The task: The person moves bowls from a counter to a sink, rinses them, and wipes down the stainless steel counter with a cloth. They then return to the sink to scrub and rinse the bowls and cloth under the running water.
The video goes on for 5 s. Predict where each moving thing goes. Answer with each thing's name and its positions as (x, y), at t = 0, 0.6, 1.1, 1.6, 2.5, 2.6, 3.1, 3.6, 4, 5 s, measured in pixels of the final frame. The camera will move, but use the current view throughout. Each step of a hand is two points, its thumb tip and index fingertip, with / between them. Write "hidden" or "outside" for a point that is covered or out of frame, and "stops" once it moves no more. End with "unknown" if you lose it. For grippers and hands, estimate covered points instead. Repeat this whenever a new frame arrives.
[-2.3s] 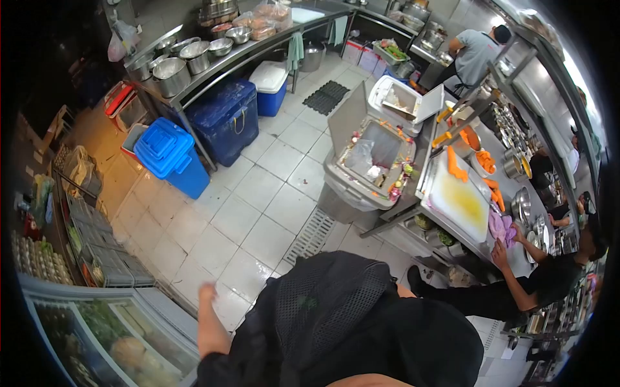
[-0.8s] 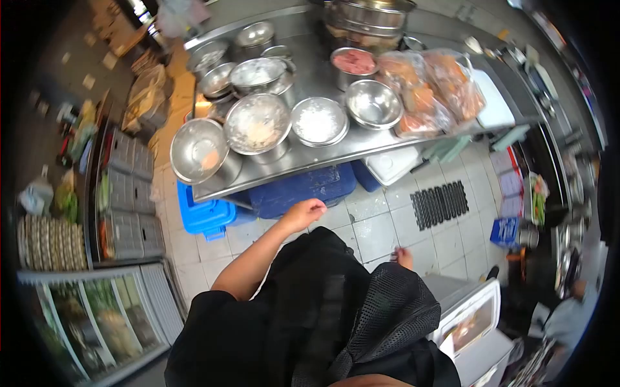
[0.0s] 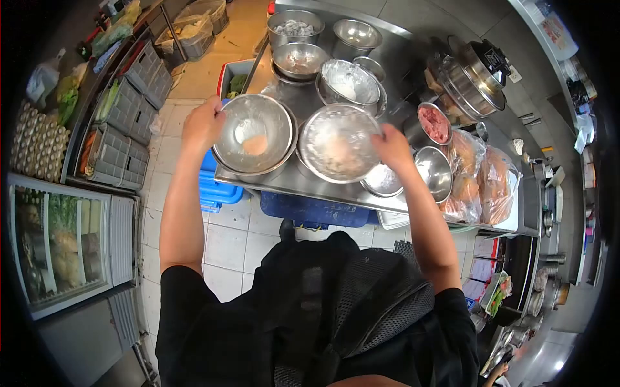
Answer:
steel bowl with orange scrap: (252, 133) (407, 109) (426, 120) hidden hidden hidden hidden hidden hidden hidden
steel bowl with flour and meat residue: (340, 143) (382, 150) hidden hidden hidden hidden hidden hidden hidden hidden
steel bowl with reddish residue: (299, 59) (299, 59) (304, 35) (428, 109) hidden hidden hidden hidden hidden hidden
small shiny steel bowl: (356, 35) (356, 35) (356, 35) (358, 34) (414, 101) (417, 115) (432, 151) hidden hidden hidden
steel bowl smeared with white paste: (350, 82) (350, 82) (350, 82) (350, 82) (350, 82) (350, 82) (414, 64) (459, 195) (451, 218) hidden
steel bowl with white powder: (384, 179) (384, 179) (384, 179) (384, 179) (384, 179) (384, 179) (384, 179) (383, 169) (424, 122) (467, 256)
left hand: (222, 112)/(217, 108) (307, 39)/(298, 45) (283, 31)/(280, 40) (355, 27)/(342, 32) (397, 47)/(385, 46) (367, 54)/(354, 45) (390, 40)/(382, 43) (382, 140)/(379, 138) (408, 93)/(407, 85) (414, 214)/(421, 193)
right hand: (373, 136)/(379, 136) (423, 131)/(417, 129) (440, 146)/(435, 142) (440, 135)/(437, 130) (430, 125)/(425, 122) (430, 137)/(427, 133) (444, 175)/(440, 172) (455, 219)/(455, 214) (453, 242)/(456, 236) (461, 278)/(462, 273)

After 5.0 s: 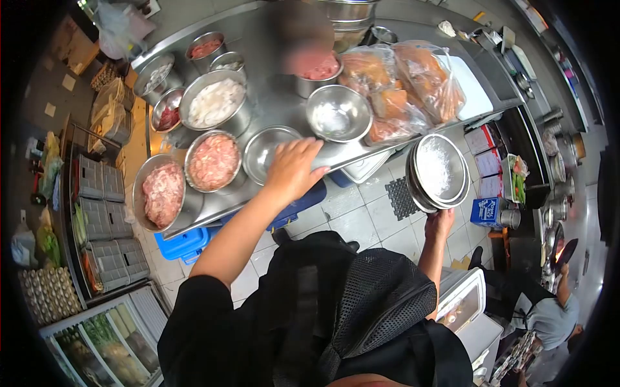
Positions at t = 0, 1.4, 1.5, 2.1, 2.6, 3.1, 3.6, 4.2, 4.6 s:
steel bowl with white powder: (441, 169) (487, 161) (486, 161) (498, 158) (513, 130) (517, 107) (507, 86) (483, 53) (481, 61)
left hand: (324, 170)/(318, 144) (312, 90)/(316, 67) (302, 92)/(311, 66) (444, 45)/(437, 45) (494, 84)/(491, 84) (494, 58)/(489, 52) (484, 44)/(479, 35) (475, 51)/(469, 51) (482, 52)/(481, 50)
right hand: (443, 198)/(444, 191) (492, 180)/(491, 177) (494, 178)/(492, 177) (505, 172)/(503, 172) (520, 144)/(520, 146) (526, 116)/(525, 117) (516, 94)/(517, 96) (484, 61)/(485, 63) (485, 70)/(486, 71)

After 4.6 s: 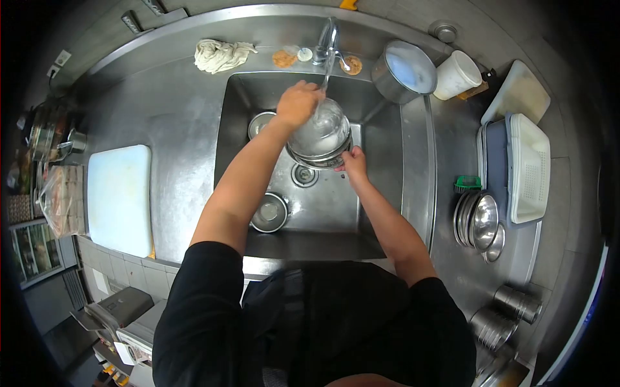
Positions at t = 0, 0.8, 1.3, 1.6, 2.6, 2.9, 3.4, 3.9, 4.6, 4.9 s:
small shiny steel bowl: hidden hidden hidden (305, 161) (327, 122) (322, 125) (299, 94) (305, 199) (308, 190) (308, 190)
steel bowl with white powder: (318, 127) (322, 127) (315, 126) (316, 127) (294, 152) stops
left hand: (311, 102)/(321, 96) (289, 113)/(285, 117) (292, 117)/(291, 120) (294, 116)/(293, 120) (300, 113)/(292, 110) (302, 109)/(295, 105) (289, 95)/(294, 88) (293, 188)/(290, 183) (297, 113)/(297, 111) (294, 109)/(293, 107)
right hand: (342, 151)/(345, 153) (345, 150)/(346, 151) (340, 152)/(340, 152) (333, 162)/(334, 162) (344, 143)/(345, 145) (342, 150)/(343, 149) (345, 155)/(347, 154) (343, 152)/(345, 150) stops

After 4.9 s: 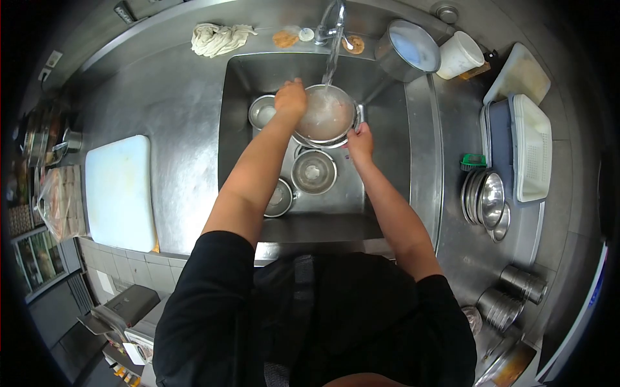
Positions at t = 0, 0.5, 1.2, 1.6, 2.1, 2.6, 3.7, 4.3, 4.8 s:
steel bowl with orange scrap: hidden hidden (330, 111) (330, 112) (310, 101) (276, 140) (315, 174) stops
steel bowl with flour and meat residue: hidden hidden hidden hidden (329, 122) (307, 102) (317, 119) stops
steel bowl with reddish residue: (325, 112) (323, 108) (291, 131) (318, 173) (318, 173) (318, 173) hidden hidden hidden
white cloth: (220, 40) (220, 40) (220, 40) (220, 40) (220, 40) (220, 40) (220, 40) (220, 37) (178, 75)
left hand: (298, 89)/(296, 87) (297, 82)/(296, 82) (275, 125)/(269, 123) (295, 132)/(289, 140) (295, 89)/(292, 83) (262, 131)/(257, 130) (328, 62)/(334, 69) (233, 27)/(215, 24) (187, 71)/(179, 65)
right hand: (350, 129)/(354, 133) (350, 128)/(353, 132) (342, 134)/(345, 133) (345, 130)/(347, 131) (344, 123)/(347, 122) (324, 87)/(325, 80) (338, 52)/(344, 59) (339, 54)/(337, 54) (356, 152)/(352, 150)

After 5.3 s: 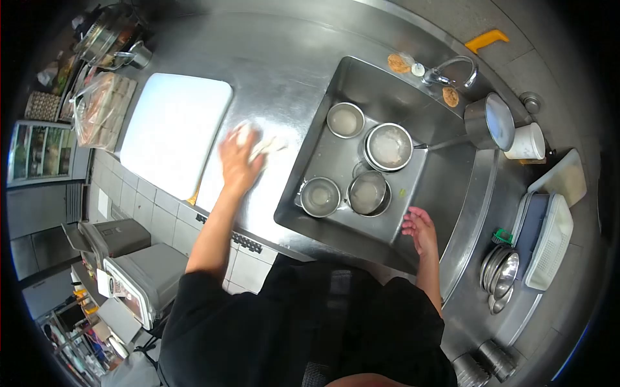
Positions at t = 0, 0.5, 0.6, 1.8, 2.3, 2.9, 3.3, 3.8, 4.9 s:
white cloth: (254, 145) (265, 86) (240, 64) (483, 314) (475, 310) (480, 285) (481, 280) stops
stack of clean steel bowls: (499, 271) (499, 271) (499, 271) (499, 271) (501, 271) (480, 223) (436, 169) (445, 140) (229, 121)
left hand: (263, 156)/(258, 134) (265, 90)/(261, 74) (245, 66)/(234, 57) (463, 241)/(478, 223) (499, 265)/(489, 260) (465, 221)/(462, 224) (412, 168)/(412, 160) (394, 135)/(394, 137) (197, 123)/(182, 122)
right hand: (413, 214)/(410, 209) (401, 208)/(398, 204) (404, 206)/(401, 202) (476, 318)/(488, 311) (478, 293)/(491, 296) (477, 274)/(490, 271) (480, 269)/(492, 265) stops

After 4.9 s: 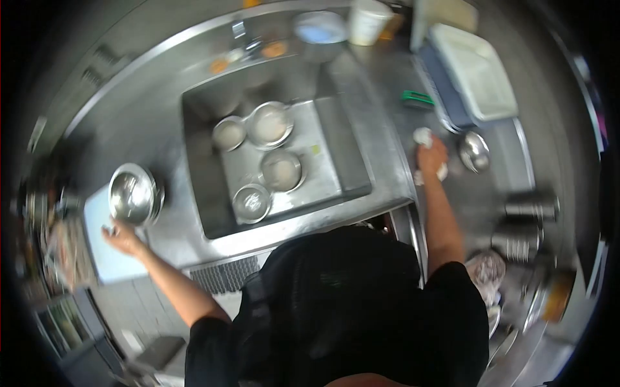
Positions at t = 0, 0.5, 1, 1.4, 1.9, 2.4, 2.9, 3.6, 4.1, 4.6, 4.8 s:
white cloth: (429, 156) (436, 153) (405, 66) (400, 40) (382, 59) (361, 101) (409, 77) (442, 142) (455, 148) (446, 128) (446, 130)
green scrub brush: (418, 100) (418, 100) (354, 79) (282, 123) (292, 130) (306, 112) (347, 86) (410, 64) stops
stacked white and grey plastic baskets: (470, 75) (470, 75) (470, 75) (470, 75) (470, 75) (470, 75) (470, 75) (470, 75) (472, 80) (459, 62) (459, 60)
left hand: (118, 211)/(112, 217) (422, 114)/(427, 95) (359, 88)/(346, 71) (293, 128)/(274, 121) (298, 139)/(281, 129) (314, 124)/(295, 113) (353, 97)/(338, 84) (423, 82)/(415, 65) (473, 123)/(483, 114) (463, 90)/(469, 81) (462, 89)/(467, 78)
right hand: (423, 144)/(433, 134) (427, 151)/(440, 138) (402, 62)/(407, 50) (400, 37)/(403, 26) (378, 58)/(376, 50) (360, 108)/(352, 108) (395, 77)/(392, 68) (431, 141)/(434, 128) (449, 139)/(460, 135) (441, 114)/(452, 107) (440, 118)/(446, 106)

